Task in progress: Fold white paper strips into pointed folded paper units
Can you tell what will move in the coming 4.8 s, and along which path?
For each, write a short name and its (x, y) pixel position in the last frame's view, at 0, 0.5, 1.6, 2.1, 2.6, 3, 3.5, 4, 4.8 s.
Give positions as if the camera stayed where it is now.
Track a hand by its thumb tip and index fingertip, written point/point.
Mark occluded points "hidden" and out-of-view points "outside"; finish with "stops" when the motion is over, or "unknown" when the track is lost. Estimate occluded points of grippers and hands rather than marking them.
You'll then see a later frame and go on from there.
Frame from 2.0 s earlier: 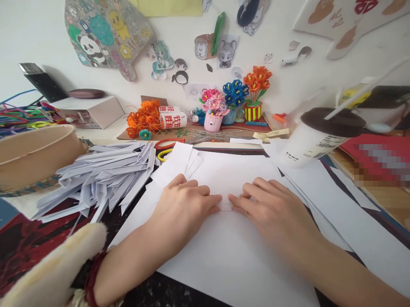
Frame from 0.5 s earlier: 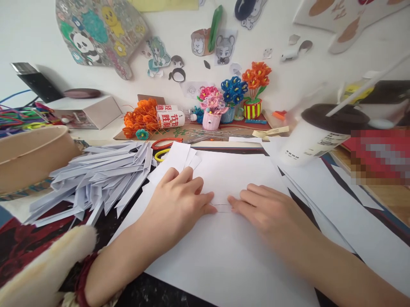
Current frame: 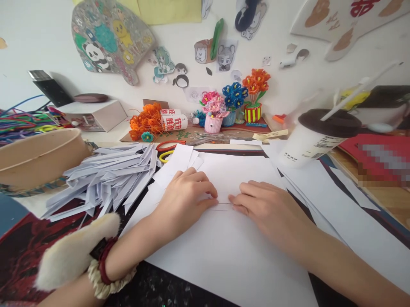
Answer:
left hand: (214, 200)/(215, 201) (219, 202)/(214, 199) (212, 196)/(215, 199) (210, 193)/(210, 197) (212, 193)/(210, 197) (220, 195)/(217, 200) (213, 190)/(213, 196) (212, 188)/(212, 200) (217, 187)/(211, 200)
right hand: (236, 198)/(242, 213) (239, 201)/(232, 208) (237, 205)/(223, 202) (238, 205)/(223, 201) (235, 199)/(233, 203) (232, 202)/(239, 210) stops

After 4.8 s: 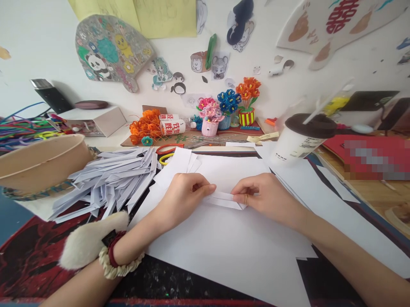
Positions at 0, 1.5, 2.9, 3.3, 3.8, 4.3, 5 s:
narrow folded white paper strip: (224, 200) (223, 199) (228, 196) (228, 193) (226, 191) hidden hidden
white rectangular paper slip: (176, 165) (176, 165) (176, 165) (176, 165) (176, 165) (176, 165) (177, 154)
left hand: (214, 186)/(209, 198) (211, 202)/(210, 204) (223, 198)/(225, 201) (219, 194)/(219, 199) (213, 190)/(214, 197) (198, 175)/(200, 180) (184, 161)/(173, 166)
right hand: (233, 196)/(234, 204) (241, 196)/(238, 210) (233, 195)/(235, 210) (235, 192)/(240, 205) (237, 187)/(240, 198) (248, 175)/(243, 185) (239, 184)/(236, 193)

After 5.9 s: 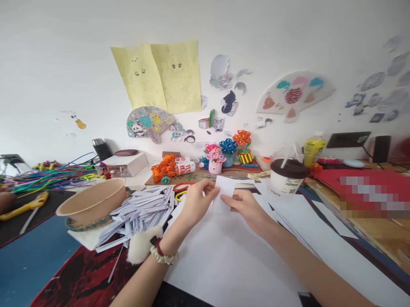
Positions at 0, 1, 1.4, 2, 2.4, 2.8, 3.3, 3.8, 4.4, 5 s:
white rectangular paper slip: (223, 194) (229, 193) (234, 188) (231, 196) (233, 208) (233, 209) (234, 212) (235, 213) (236, 216) (242, 221)
left hand: (219, 188)/(217, 193) (219, 196)/(225, 187) (221, 203)/(231, 186) (226, 192)/(229, 190) (240, 205)/(235, 215) (243, 206)/(235, 215) (239, 202)/(237, 210) (240, 204)/(233, 214) (242, 206)/(229, 217) (232, 195)/(229, 206)
right hand: (221, 194)/(217, 198) (228, 194)/(224, 199) (231, 188)/(224, 196) (234, 187)/(234, 204) (237, 189)/(237, 197) (236, 191)/(237, 201) (236, 191)/(244, 206) (236, 192)/(244, 209) stops

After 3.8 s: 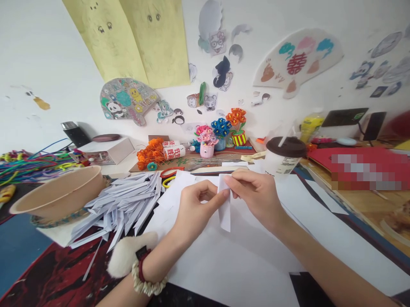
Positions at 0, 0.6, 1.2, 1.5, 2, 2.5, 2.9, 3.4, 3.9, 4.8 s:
white rectangular paper slip: (224, 202) (226, 205) (232, 210) (233, 218) (238, 219) (237, 216) (232, 199) (235, 190) stops
left hand: (231, 191)/(222, 202) (232, 194)/(218, 206) (221, 182)/(217, 194) (219, 185)/(215, 198) (222, 187)/(218, 202) (227, 188)/(221, 206) (243, 199)/(236, 209) (244, 204)/(239, 208) (249, 206)/(240, 216) (249, 207)/(240, 220)
right hand: (226, 178)/(234, 196) (227, 179)/(234, 197) (227, 181)/(234, 197) (224, 186)/(233, 202) (225, 184)/(230, 198) (227, 182)/(231, 195) (234, 173)/(236, 186) (240, 167)/(240, 181) (242, 168)/(243, 181) (239, 169)/(238, 182)

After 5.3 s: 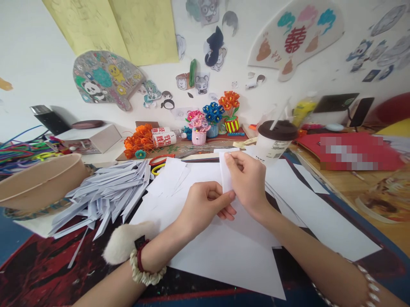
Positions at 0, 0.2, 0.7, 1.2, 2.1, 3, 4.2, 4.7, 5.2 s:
white rectangular paper slip: (226, 177) (226, 176) (224, 178) (227, 176) (218, 194) (227, 178) (215, 187) (210, 197) (224, 176)
left hand: (239, 193)/(228, 204) (239, 194)/(229, 203) (228, 183)/(224, 198) (233, 188)/(229, 207) (212, 170)/(209, 188) (226, 189)/(223, 205) (211, 173)/(209, 186) (209, 176)/(206, 189) (211, 184)/(209, 194)
right hand: (228, 155)/(225, 166) (227, 155)/(225, 167) (225, 157)/(221, 167) (228, 154)/(225, 166) (216, 167)/(212, 177) (230, 154)/(226, 165) (211, 163)/(224, 177) (207, 170)/(212, 175) (226, 152)/(227, 156)

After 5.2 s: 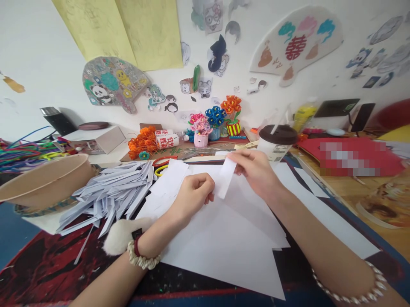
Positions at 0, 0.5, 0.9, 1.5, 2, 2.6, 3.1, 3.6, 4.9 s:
white rectangular paper slip: (226, 177) (215, 190) (217, 187) (238, 160) (228, 170) (232, 163) (215, 166) (215, 193) (216, 179)
left hand: (213, 185)/(211, 195) (214, 174)/(214, 188) (212, 181)/(213, 193) (210, 178)/(211, 188) (216, 184)/(216, 193) (209, 180)/(213, 184) (209, 173)/(211, 179) (209, 185)/(210, 196) (215, 175)/(214, 187)
right hand: (228, 155)/(229, 159) (211, 167)/(216, 174) (213, 165)/(219, 177) (238, 146)/(240, 154) (225, 153)/(226, 162) (232, 148)/(236, 159) (221, 154)/(213, 167) (211, 173)/(218, 181) (216, 163)/(220, 173)

